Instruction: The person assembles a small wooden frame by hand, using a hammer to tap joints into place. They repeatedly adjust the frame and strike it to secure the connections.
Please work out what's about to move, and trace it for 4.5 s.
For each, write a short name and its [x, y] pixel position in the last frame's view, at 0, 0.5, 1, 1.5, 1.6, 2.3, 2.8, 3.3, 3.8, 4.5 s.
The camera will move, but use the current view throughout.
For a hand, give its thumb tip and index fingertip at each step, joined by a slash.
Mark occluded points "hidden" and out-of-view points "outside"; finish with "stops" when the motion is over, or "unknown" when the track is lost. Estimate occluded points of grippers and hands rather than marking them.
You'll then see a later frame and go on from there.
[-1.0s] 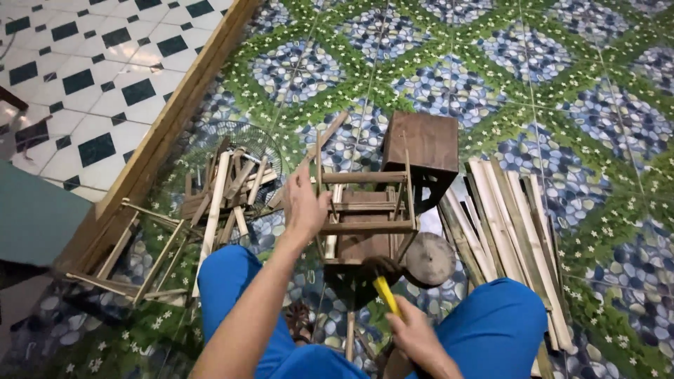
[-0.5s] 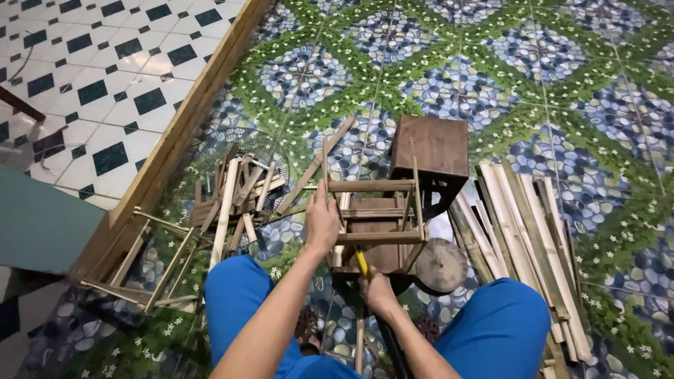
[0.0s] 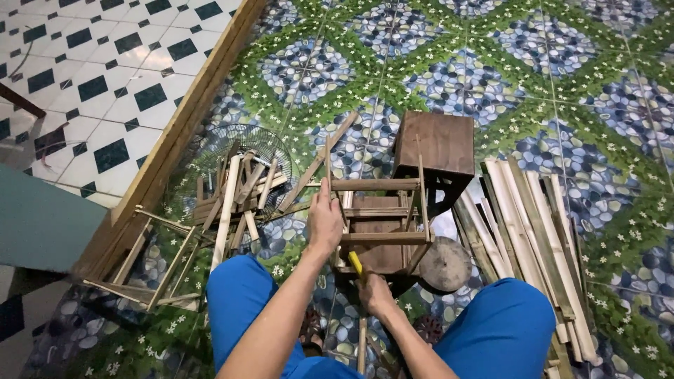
yellow-handled hammer: [355, 261] [366, 269] [372, 288] [351, 266] [350, 265] [342, 265] [341, 266] [341, 266] [342, 268] [366, 258]
small wooden frame with upright posts: [379, 215] [376, 216] [377, 214] [366, 217] [366, 216] [370, 216] [370, 216] [366, 216] [365, 216] [370, 209]
left hand: [335, 200]/[324, 176] [318, 197]/[305, 182] [335, 268]/[329, 264] [320, 268]/[321, 267] [319, 267]/[321, 266] [320, 270]/[323, 262] [321, 270]/[325, 263] [320, 269]/[324, 264] [320, 268]/[324, 265] [294, 242]/[299, 253]
right hand: [359, 283]/[360, 275] [368, 291]/[369, 286] [375, 309]/[372, 302] [353, 283]/[350, 267] [353, 283]/[350, 268] [347, 285]/[348, 277] [347, 286]/[348, 270] [346, 287]/[348, 269] [348, 287]/[348, 267] [367, 279]/[365, 263]

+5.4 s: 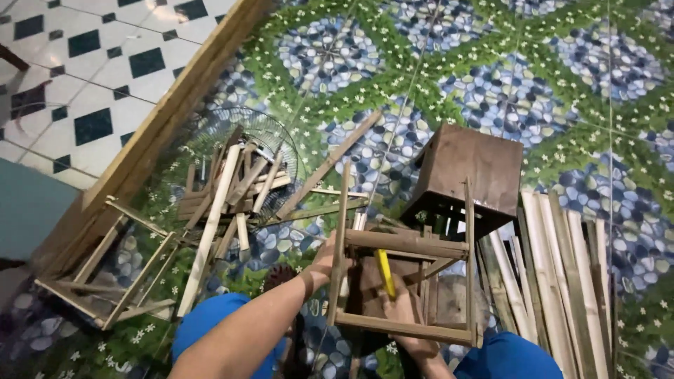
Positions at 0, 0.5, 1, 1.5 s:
left hand: [346, 262]/[346, 229] [342, 257]/[341, 229] [341, 255]/[339, 228] [341, 246]/[341, 238]
right hand: [383, 295]/[390, 277] [384, 290]/[379, 270] [390, 304]/[383, 276] [386, 309]/[385, 287]

